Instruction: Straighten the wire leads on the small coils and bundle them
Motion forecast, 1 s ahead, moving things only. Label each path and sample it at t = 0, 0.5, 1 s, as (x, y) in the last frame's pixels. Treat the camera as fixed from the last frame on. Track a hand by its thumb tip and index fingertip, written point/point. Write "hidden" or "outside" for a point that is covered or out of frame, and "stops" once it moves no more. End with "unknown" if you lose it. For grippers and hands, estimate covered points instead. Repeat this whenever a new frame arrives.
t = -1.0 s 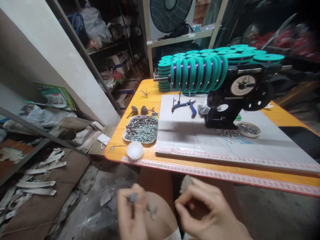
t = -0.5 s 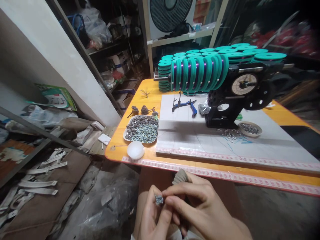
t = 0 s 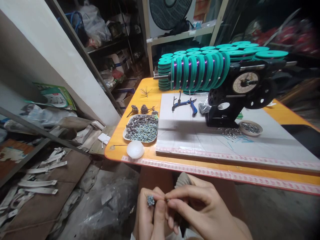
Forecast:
small bundle of blue-gray coils: (150, 201) (145, 212) (152, 212)
left hand: (157, 198)/(162, 205) (154, 203)/(159, 209) (160, 204)/(163, 209)
right hand: (169, 199)/(164, 204) (171, 203)/(167, 213) (169, 201)/(164, 202)

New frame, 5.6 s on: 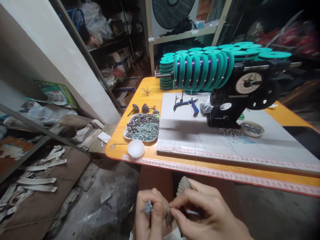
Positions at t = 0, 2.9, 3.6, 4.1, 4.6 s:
small bundle of blue-gray coils: (148, 207) hidden (146, 203) (132, 198) (131, 197)
large bundle of dark coils: (135, 108) (126, 100) (159, 193) (144, 195) (144, 193)
gray ribbed pad: (183, 187) hidden (183, 170) (186, 181) (186, 181)
gray cloth piece: (169, 217) hidden (166, 213) (160, 220) (160, 220)
left hand: (143, 193)/(147, 203) (130, 107)/(127, 109) (172, 195)/(160, 195) (161, 207)/(152, 197) (160, 189)/(157, 198)

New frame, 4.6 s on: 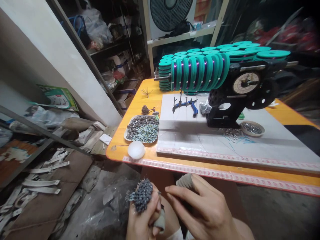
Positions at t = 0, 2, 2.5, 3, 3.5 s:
small bundle of blue-gray coils: (131, 197) hidden hidden (135, 185) (136, 190)
large bundle of dark coils: (143, 194) (117, 132) stops
gray ribbed pad: (185, 182) hidden hidden (179, 179) (176, 180)
gray cloth piece: (159, 220) hidden hidden (160, 212) (162, 218)
left hand: (159, 190)/(156, 199) (120, 134)/(121, 134) (123, 134)/(122, 135) (157, 185)/(158, 183) (159, 190)/(158, 185)

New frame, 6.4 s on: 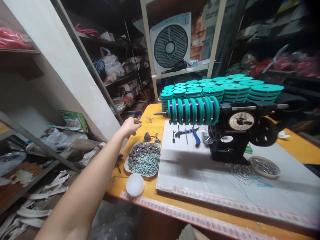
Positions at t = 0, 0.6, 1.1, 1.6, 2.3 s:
small bundle of blue-gray coils: hidden hidden hidden (129, 208) outside
large bundle of dark coils: (147, 137) (136, 139) (132, 134) (149, 213) outside
left hand: (144, 125)/(142, 125) (140, 129)/(139, 129) (135, 134)/(135, 132) (163, 218)/(156, 226) outside

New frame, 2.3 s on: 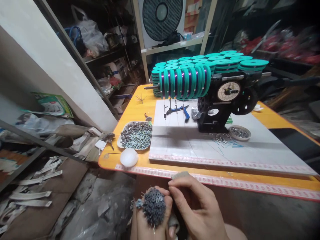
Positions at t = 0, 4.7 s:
large bundle of dark coils: (154, 206) (138, 113)
right hand: (173, 189)/(170, 189) (165, 194)/(161, 193)

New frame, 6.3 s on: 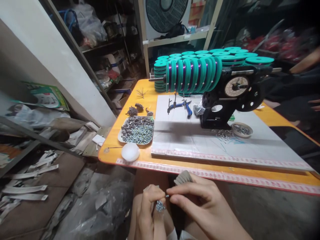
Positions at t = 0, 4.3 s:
small bundle of blue-gray coils: (159, 206) (153, 188)
left hand: (159, 199)/(164, 199) (170, 194)/(170, 203)

